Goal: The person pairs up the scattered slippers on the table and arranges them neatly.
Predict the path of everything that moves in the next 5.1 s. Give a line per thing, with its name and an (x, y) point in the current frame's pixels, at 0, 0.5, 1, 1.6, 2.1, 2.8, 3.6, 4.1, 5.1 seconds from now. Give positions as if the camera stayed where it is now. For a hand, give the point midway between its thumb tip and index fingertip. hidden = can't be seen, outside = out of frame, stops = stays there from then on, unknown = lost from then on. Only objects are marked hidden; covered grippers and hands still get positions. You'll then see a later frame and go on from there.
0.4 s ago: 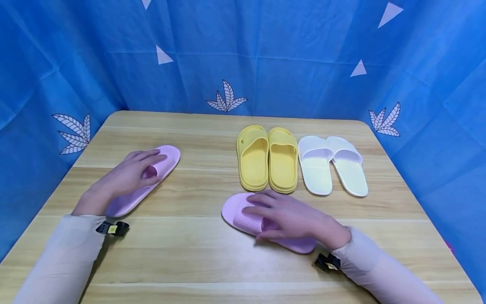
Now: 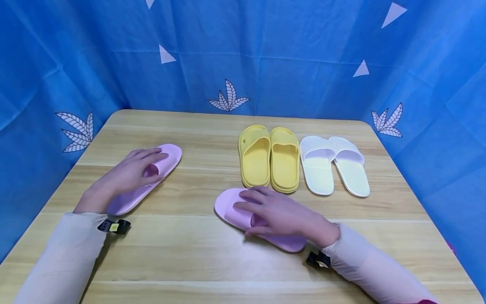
pink slipper: (144, 179) (146, 180) (153, 175) (154, 172) (152, 171) (157, 169) (162, 166) (168, 163) (177, 157)
pink slipper: (260, 220) (248, 215) (238, 208) (228, 201) (221, 193) (217, 180) (216, 171) (215, 164) (220, 157)
left hand: (161, 167) (162, 168) (169, 162) (170, 159) (168, 157) unknown
right hand: (238, 222) (224, 213) (213, 202) (204, 190) (199, 179) (197, 165) (198, 154) (199, 148) (206, 140)

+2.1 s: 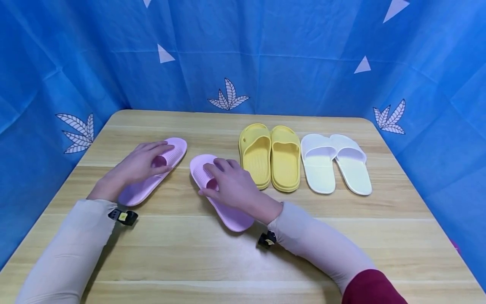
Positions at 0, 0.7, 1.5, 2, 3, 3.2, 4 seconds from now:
pink slipper: (153, 171) (157, 169) (162, 166) (168, 163) (177, 157) (180, 156) (191, 154)
pink slipper: (221, 193) (217, 179) (216, 170) (216, 164) (221, 157) stops
right hand: (199, 179) (197, 165) (198, 154) (199, 147) (206, 140) (207, 140) (213, 138)

